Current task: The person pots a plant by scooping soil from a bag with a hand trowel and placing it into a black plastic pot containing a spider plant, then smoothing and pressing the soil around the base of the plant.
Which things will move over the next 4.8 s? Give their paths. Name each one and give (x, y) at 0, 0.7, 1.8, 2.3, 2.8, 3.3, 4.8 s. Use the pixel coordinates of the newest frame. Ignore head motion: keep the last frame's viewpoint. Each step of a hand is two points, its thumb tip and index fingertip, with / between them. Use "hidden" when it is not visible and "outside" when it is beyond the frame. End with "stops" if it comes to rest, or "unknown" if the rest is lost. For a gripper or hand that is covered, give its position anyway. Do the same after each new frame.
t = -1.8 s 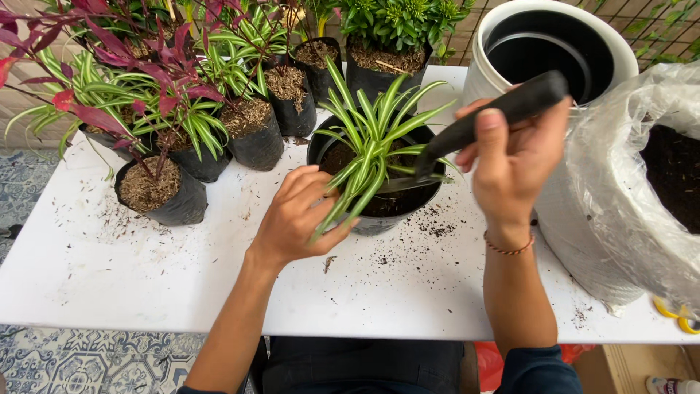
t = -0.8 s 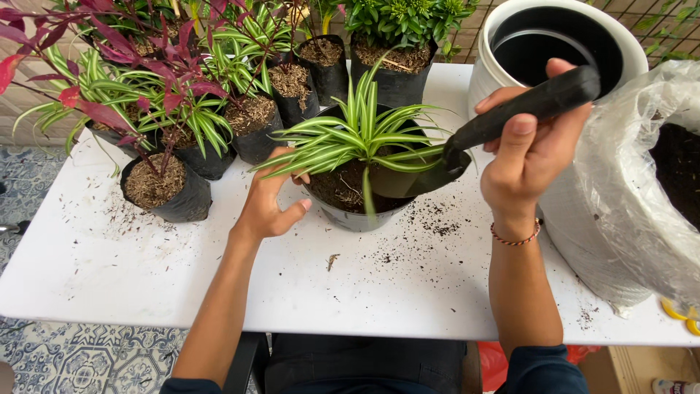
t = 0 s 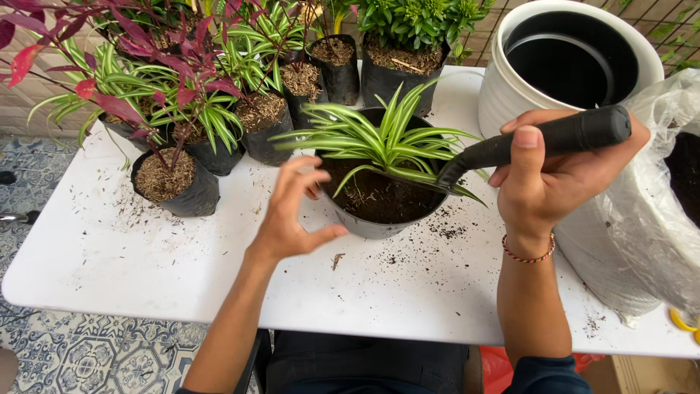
black hand trowel: (492, 151) (486, 148) (465, 153) (441, 156) (447, 158) (469, 156) (476, 149)
black plastic pot with spider plant: (382, 172) (384, 172) (398, 179) (397, 181) (396, 180) (400, 179) (372, 166)
left hand: (347, 229)/(335, 186) (279, 167)/(315, 143) (364, 234)/(335, 179) (358, 228)/(326, 171) (357, 228)/(334, 186) (367, 234)/(346, 207) (332, 228)/(312, 185)
right hand: (534, 121)/(579, 123) (522, 121)/(566, 118) (524, 108)/(529, 112) (480, 111)/(495, 131) (489, 113)/(504, 124) (501, 124)/(500, 130) (515, 123)/(536, 102)

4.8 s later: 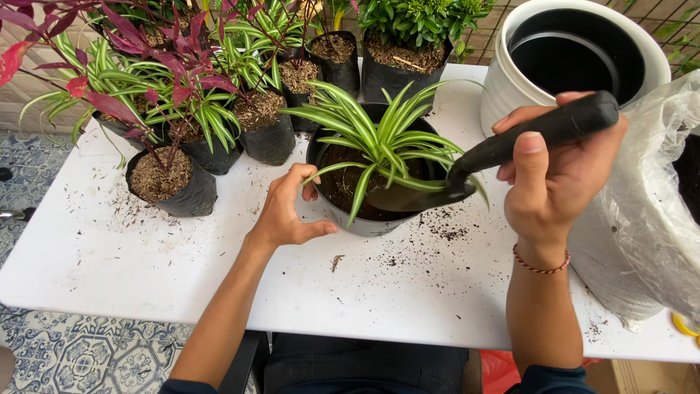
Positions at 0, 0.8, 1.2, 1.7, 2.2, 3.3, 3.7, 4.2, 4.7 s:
black hand trowel: (487, 154) (484, 150) (508, 146) (477, 140) (473, 133) (466, 195) (433, 201) (430, 174) (417, 177)
black plastic pot with spider plant: (376, 169) (376, 168) (378, 168) (372, 172) (371, 173) (385, 176) stops
left hand: (335, 233)/(314, 188) (356, 236)/(340, 196) (362, 233)/(335, 210) (315, 182)/(308, 186) (313, 185)/(313, 180) (381, 243)/(359, 227) (361, 242)/(330, 213) (351, 236)/(315, 209) (344, 228)/(315, 179)
right hand: (529, 128)/(551, 106) (542, 120)/(561, 112) (554, 133)/(580, 96) (496, 149)/(525, 111) (506, 135)/(533, 105) (505, 196)/(586, 185) (442, 207)/(527, 206) (462, 154)/(523, 161) (429, 176)/(479, 180)

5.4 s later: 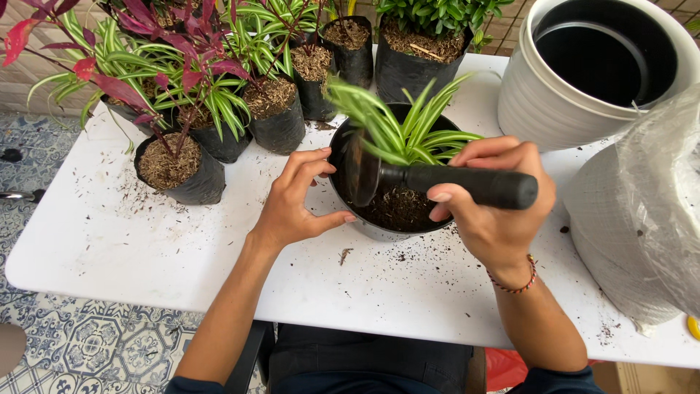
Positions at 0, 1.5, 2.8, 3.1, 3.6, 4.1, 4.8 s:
black hand trowel: (421, 177) (491, 181) (578, 174) (628, 116) (563, 121) (496, 152) (498, 149)
black plastic pot with spider plant: (397, 171) (399, 172) (390, 172) (386, 169) (375, 178) (378, 177) (389, 170)
left hand: (355, 221)/(336, 171) (356, 226)/(334, 170) (334, 162)/(326, 166) (324, 174)/(318, 141) (330, 129)/(338, 115) (330, 244)/(331, 174) (381, 241)/(341, 218)
right hand: (440, 185)/(484, 175) (547, 161)/(587, 146) outside outside (661, 94)/(681, 111) (542, 137)/(587, 131) (538, 138)/(585, 134)

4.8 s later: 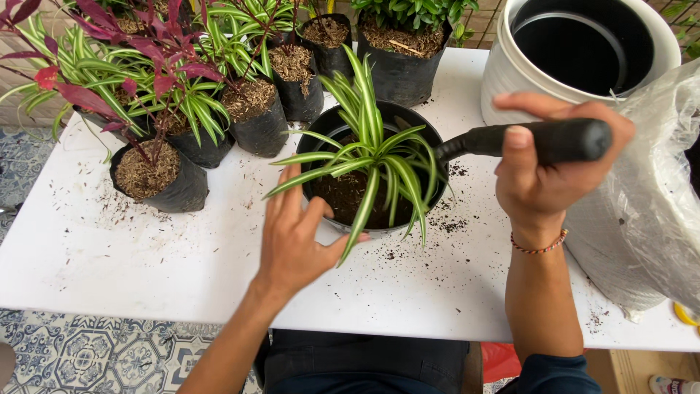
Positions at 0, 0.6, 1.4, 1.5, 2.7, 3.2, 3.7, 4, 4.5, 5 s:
black hand trowel: (476, 142) (478, 165) (491, 141) (480, 139) hidden outside outside outside outside outside
left hand: (367, 240)/(325, 219) (384, 246)/(372, 239) (366, 253)/(362, 222) (351, 243)/(334, 205) (470, 251)/(456, 248) (639, 262)/(641, 223) (598, 193)/(581, 164) (586, 196)/(577, 162) (589, 200)/(584, 163) (585, 208)/(587, 163)
right hand: (513, 130)/(560, 124) (496, 176)/(575, 151) (535, 126)/(565, 110) (520, 129)/(550, 105) unknown

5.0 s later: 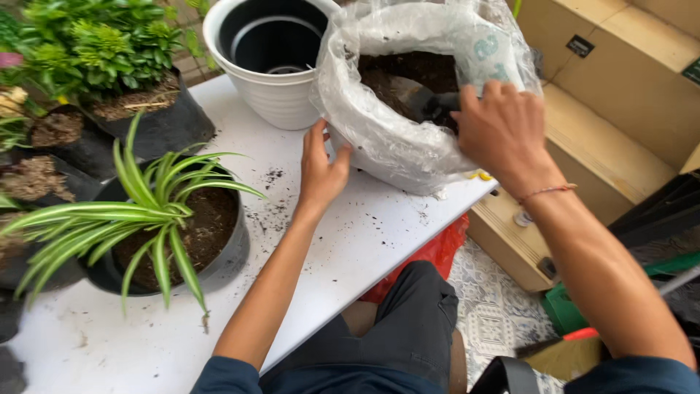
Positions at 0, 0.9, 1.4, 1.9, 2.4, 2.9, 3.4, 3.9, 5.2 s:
black hand trowel: (435, 105) (460, 84) (468, 66) (479, 85) (382, 136) (289, 171) (204, 154) (226, 154) (231, 176)
left hand: (346, 146)/(329, 116) (346, 163)/(324, 123) (332, 163)/(325, 156) (338, 154)/(326, 123) (257, 262)/(252, 243) (203, 274)/(163, 228) (197, 271)/(147, 225) (187, 278)/(129, 237) (156, 295)/(111, 279)
right hand: (467, 114)/(480, 107) (486, 88)/(519, 91) (494, 72)/(530, 75) (516, 85)/(541, 79) (420, 122)/(432, 96) (311, 147)/(314, 121) (208, 128)/(222, 110) (213, 115)/(217, 86) (237, 151)/(235, 123)

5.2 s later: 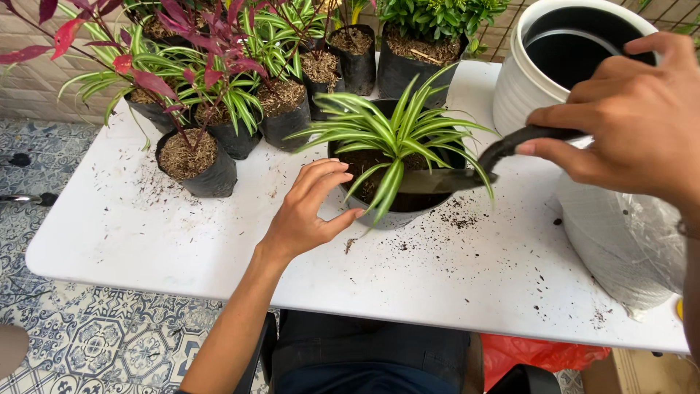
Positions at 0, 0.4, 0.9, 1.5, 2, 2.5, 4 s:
black hand trowel: (487, 162) (463, 173) (490, 162) (509, 121) (502, 117) (496, 115) outside
black plastic pot with spider plant: (394, 163) (394, 163) (394, 163) (395, 160) (394, 164) (396, 156) (420, 153)
left hand: (362, 209)/(352, 177) (362, 209)/(350, 187) (363, 214)/(352, 191) (344, 191)/(348, 185) (335, 173)/(334, 162) (346, 165)/(334, 141) (614, 248)/(643, 224)
right hand: (517, 146)/(529, 121) (497, 157)/(511, 136) (515, 139)/(530, 115) (528, 122)/(552, 98) (526, 113)/(526, 115) (525, 109)/(511, 119) outside

